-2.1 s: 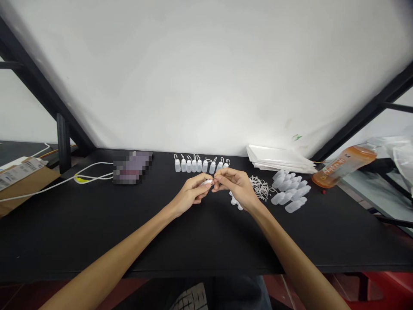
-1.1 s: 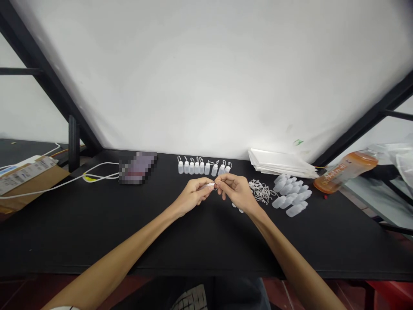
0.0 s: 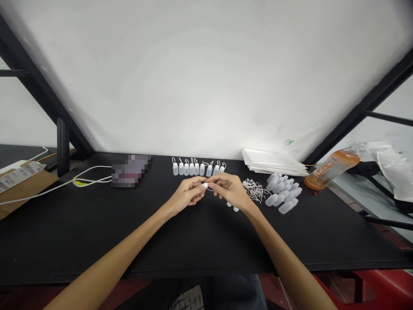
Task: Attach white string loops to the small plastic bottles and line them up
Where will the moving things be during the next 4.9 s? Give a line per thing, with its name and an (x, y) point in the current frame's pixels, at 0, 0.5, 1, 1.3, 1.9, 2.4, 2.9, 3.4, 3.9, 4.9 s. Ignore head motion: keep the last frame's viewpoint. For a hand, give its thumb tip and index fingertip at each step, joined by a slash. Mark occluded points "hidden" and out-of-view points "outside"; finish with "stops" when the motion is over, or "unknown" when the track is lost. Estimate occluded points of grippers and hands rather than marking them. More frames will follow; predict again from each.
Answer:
small plastic bottle with cap and loop: (203, 185) (204, 185) (204, 185) (205, 184) (201, 189) (155, 151) (164, 168) (168, 168) stops
left hand: (208, 186)/(211, 184) (210, 184)/(205, 193) (208, 184)/(205, 191) (207, 183)/(208, 191) (205, 195)/(204, 193) (159, 152)/(156, 149) (167, 171)/(166, 171) (172, 172)/(170, 168) (174, 157)/(167, 153) (206, 188)/(201, 195)
right hand: (208, 184)/(207, 183) (208, 181)/(208, 184) (209, 179)/(207, 183) (211, 179)/(208, 181) (212, 180)/(206, 173) (232, 167)/(227, 159) (229, 168)/(225, 163) (229, 168)/(224, 165) (243, 165)/(240, 165) (274, 173)/(278, 175)

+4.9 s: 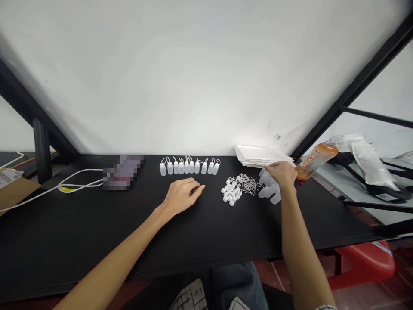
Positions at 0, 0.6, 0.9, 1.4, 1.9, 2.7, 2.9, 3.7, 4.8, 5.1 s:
small translucent plastic bottle: hidden hidden (238, 160) (204, 188) (194, 183) (196, 187) (196, 187) (196, 186) (199, 184) (203, 186)
white string loop: hidden hidden hidden hidden hidden hidden hidden (247, 165) (233, 163) (211, 183)
left hand: (202, 186)/(198, 193) (203, 186)/(199, 193) (203, 185)/(204, 183) (206, 192)/(208, 191) (195, 185)/(192, 190) (196, 188)/(191, 195) (196, 188)/(191, 195) (196, 188)/(193, 194) (201, 187)/(204, 183) (205, 190)/(208, 182)
right hand: (266, 167)/(269, 168) (272, 155)/(272, 155) (246, 155)/(246, 155) (208, 181)/(207, 183) (241, 162)/(239, 163) (246, 179)/(241, 178) (245, 180)/(243, 180) (251, 161)/(248, 161) (233, 162)/(232, 162) (211, 182)/(208, 184)

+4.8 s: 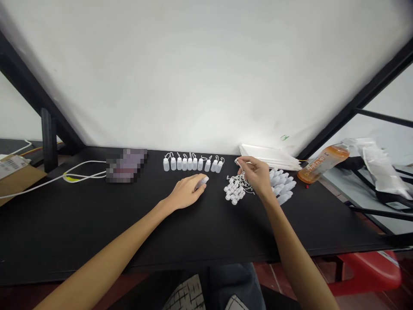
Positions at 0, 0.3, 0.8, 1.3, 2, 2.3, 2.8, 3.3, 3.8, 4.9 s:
white string loop: (237, 162) (214, 181) (215, 184) (211, 182) (212, 186) (213, 185) (215, 179) stops
left hand: (204, 184)/(207, 181) (208, 187)/(211, 180) (207, 187)/(210, 183) (209, 184)/(211, 179) (210, 185)/(208, 185) (208, 187)/(210, 184) (205, 181)/(208, 171) (207, 181)/(212, 178) stops
right hand: (238, 160)/(236, 161) (214, 179)/(211, 182) (215, 180)/(211, 181) (211, 185)/(206, 182) (208, 190)/(203, 187) (211, 189)/(205, 186) (212, 183)/(210, 179) stops

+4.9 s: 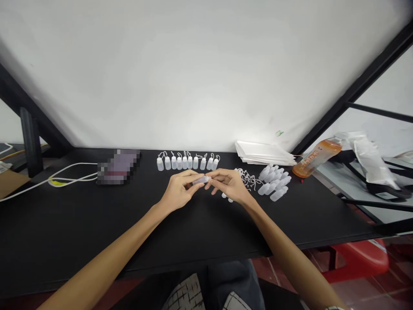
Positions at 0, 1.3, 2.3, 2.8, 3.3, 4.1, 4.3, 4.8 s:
small translucent plastic bottle: (201, 180) (201, 179) (187, 172) (186, 175) (191, 181) (197, 185) (199, 185) (201, 186)
white string loop: (208, 179) (210, 178) (193, 169) (195, 187) (199, 184) hidden hidden hidden
small white bottle cap: hidden hidden (217, 183) (211, 189) (206, 178) (202, 183) (206, 183) (208, 185)
left hand: (203, 183)/(208, 176) (206, 183)/(208, 180) (194, 168)/(179, 181) (201, 178)/(188, 181) (201, 183)/(193, 190) (203, 189)/(205, 188) (206, 191)/(206, 190) (207, 186)/(207, 187)
right hand: (208, 182)/(205, 178) (212, 170)/(208, 176) (219, 178)/(219, 182) (210, 189)/(213, 190) (206, 181)/(202, 178) (204, 179)/(203, 184) (206, 177)/(211, 188) (209, 177)/(208, 184)

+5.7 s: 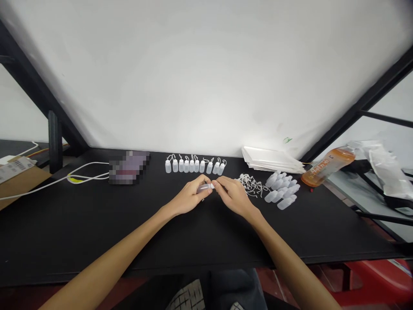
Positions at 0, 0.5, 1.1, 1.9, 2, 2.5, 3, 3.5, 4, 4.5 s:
small translucent plastic bottle: (205, 187) (204, 187) (207, 190) (210, 188) (211, 189) (212, 190) (210, 189) (208, 187) (208, 184) (198, 177)
small white bottle cap: (212, 186) (213, 185) (212, 190) hidden hidden hidden hidden (213, 185) (214, 182) (201, 169)
left hand: (213, 189)/(211, 189) (214, 190)/(211, 186) (210, 193)/(213, 188) (211, 192)/(211, 196) (212, 193)/(210, 197) (210, 194)/(210, 197) (211, 192)/(213, 195) (211, 190)/(214, 193) (216, 187)/(213, 190) (205, 172)/(204, 179)
right hand: (216, 181)/(217, 192) (215, 187)/(210, 184) (213, 186)/(215, 194) (214, 182)/(220, 194) (214, 181)/(224, 195) (213, 182)/(221, 196) (212, 184)/(219, 196) (213, 184)/(216, 192) (218, 177)/(223, 194) (207, 189)/(206, 188)

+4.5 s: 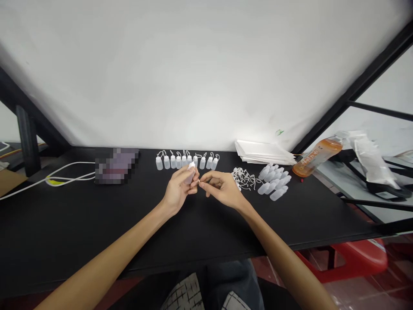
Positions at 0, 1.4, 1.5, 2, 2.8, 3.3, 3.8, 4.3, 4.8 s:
small translucent plastic bottle: (190, 173) (195, 179) (195, 179) (194, 183) (195, 179) (197, 180) (201, 179) stops
white string loop: (198, 181) (206, 182) (206, 183) (205, 189) (206, 184) (208, 184) (210, 179) stops
small white bottle cap: (192, 164) (201, 178) (200, 178) (200, 183) (202, 178) (203, 179) stops
left hand: (196, 168)/(196, 175) (203, 181)/(201, 187) (202, 181)/(200, 187) (200, 186)/(198, 193) (203, 182)/(206, 182) (206, 182)/(206, 186) (207, 180)/(204, 188) stops
right hand: (199, 184)/(199, 184) (208, 175)/(208, 177) (208, 176)/(208, 177) (206, 182)/(206, 185) (209, 178)/(206, 175) (210, 178)/(206, 179) (212, 175)/(208, 178) stops

